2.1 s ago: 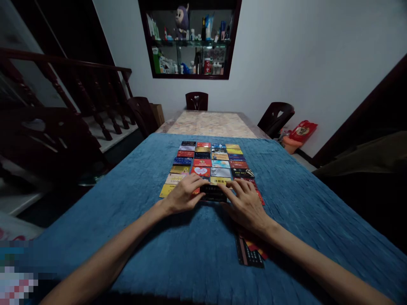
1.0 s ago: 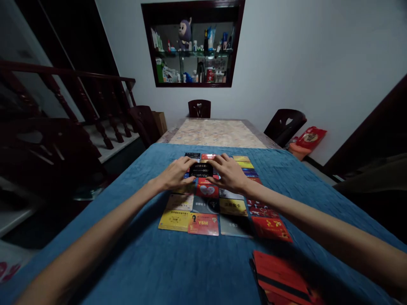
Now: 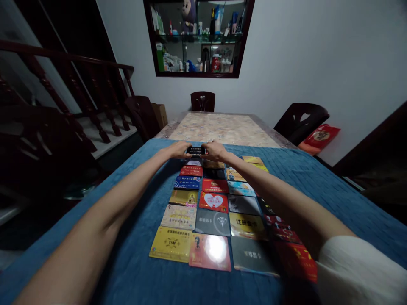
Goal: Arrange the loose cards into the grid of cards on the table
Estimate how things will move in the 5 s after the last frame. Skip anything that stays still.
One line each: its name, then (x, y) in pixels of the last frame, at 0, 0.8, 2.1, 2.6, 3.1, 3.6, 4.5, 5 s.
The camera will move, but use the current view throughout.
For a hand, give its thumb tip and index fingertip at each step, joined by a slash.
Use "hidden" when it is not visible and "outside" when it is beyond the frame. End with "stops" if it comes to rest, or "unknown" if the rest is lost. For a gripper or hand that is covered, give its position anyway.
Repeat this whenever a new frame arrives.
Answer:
black card with white text: (196, 151) (196, 153) (201, 158) stops
red card with magnetic stripe: outside outside outside outside outside outside (287, 304) (288, 296)
left hand: (190, 156)/(191, 151) (189, 157)/(192, 153) (198, 164)/(199, 167) (240, 222)/(240, 224) outside outside outside outside
right hand: (202, 157)/(203, 150) (202, 157)/(202, 154) (219, 163)/(214, 165) (253, 202)/(251, 205) (311, 264)/(305, 265) outside outside outside/(300, 302)

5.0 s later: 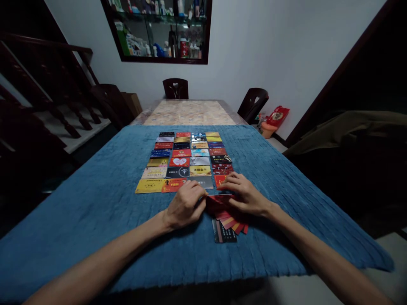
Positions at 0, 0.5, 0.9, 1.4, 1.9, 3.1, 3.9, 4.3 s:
red card with magnetic stripe: (218, 200) (215, 190) (215, 189) (214, 187) (210, 187) (204, 172) (187, 135) (184, 132)
left hand: (205, 197)/(207, 200) (203, 192)/(205, 195) (202, 191)/(205, 194) (202, 188)/(206, 188) (200, 185)/(206, 184) (196, 181)/(201, 166) (181, 141)/(183, 136) (178, 136)/(181, 134)
right hand: (225, 197)/(216, 192) (217, 194)/(214, 193) (217, 194)/(213, 194) (219, 191)/(214, 183) (217, 192)/(210, 175) (212, 180)/(207, 164) (195, 140)/(191, 134) (192, 135)/(188, 132)

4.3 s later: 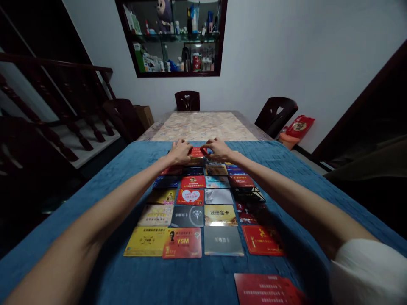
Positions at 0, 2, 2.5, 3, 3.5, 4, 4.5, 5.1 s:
red card with magnetic stripe: (266, 291) (266, 291) (266, 291) (266, 291) (266, 291) (259, 293) (248, 292) (243, 265)
left hand: (190, 157)/(193, 154) (192, 155)/(195, 157) (208, 190)/(213, 191) (237, 249)/(242, 249) outside/(269, 297) outside outside (229, 290)/(233, 292)
right hand: (206, 155)/(201, 151) (211, 153)/(206, 154) (222, 171)/(219, 174) (251, 223)/(247, 220) outside/(275, 296) outside outside (266, 286)/(251, 277)

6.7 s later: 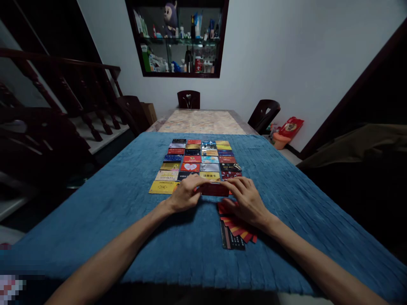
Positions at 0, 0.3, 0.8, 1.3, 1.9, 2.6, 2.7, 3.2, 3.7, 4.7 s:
red card with magnetic stripe: (215, 189) (215, 187) (214, 186) (214, 183) (204, 160) (196, 139) stops
left hand: (200, 189)/(212, 184) (200, 186)/(212, 183) (201, 186)/(213, 179) (205, 188)/(214, 175) (195, 165)/(202, 154) (191, 143)/(194, 139) (190, 142)/(193, 139) (190, 143)/(192, 142) stops
right hand: (224, 195)/(219, 183) (225, 192)/(219, 180) (227, 190)/(220, 178) (224, 190)/(219, 174) (210, 167)/(206, 154) (202, 141)/(198, 136) (202, 141)/(198, 137) (199, 142)/(196, 139) (200, 144)/(197, 142) (205, 142)/(202, 143)

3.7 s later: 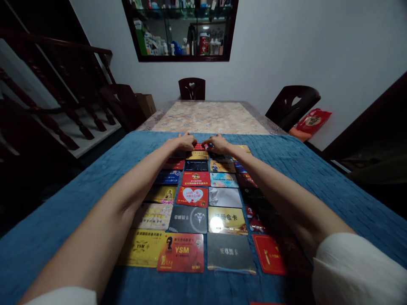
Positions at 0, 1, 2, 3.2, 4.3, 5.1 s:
left hand: (190, 150)/(195, 149) (192, 150)/(196, 148) (229, 254)/(237, 254) outside outside outside
right hand: (206, 149)/(202, 146) (214, 148)/(209, 149) (251, 242)/(244, 239) outside/(263, 301) outside outside

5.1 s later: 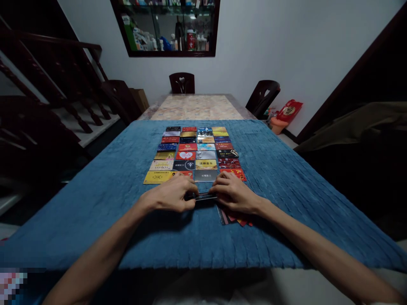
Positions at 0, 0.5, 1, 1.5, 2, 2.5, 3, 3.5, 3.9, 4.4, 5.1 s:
black card with white text and stripe: (203, 197) (202, 187) (205, 184) (207, 182) (202, 184) (201, 184) (204, 186) (201, 180) (200, 179) (201, 176) (190, 156)
left hand: (193, 201)/(193, 203) (189, 186)/(189, 195) (196, 184)/(204, 184) (204, 182)/(207, 182) (196, 181)/(197, 184) (191, 187)/(196, 185) (192, 185)/(196, 187) (189, 179)/(192, 178) (189, 177)/(193, 175) (191, 178)/(198, 169) (180, 161)/(188, 150)
right hand: (214, 198)/(207, 196) (215, 187)/(212, 188) (215, 178)/(211, 178) (211, 182)/(208, 180) (210, 188)/(207, 189) (212, 184)/(208, 184) (211, 185)/(205, 181) (210, 185)/(202, 172) (212, 181)/(201, 168) (210, 181)/(204, 168) (198, 162)/(193, 150)

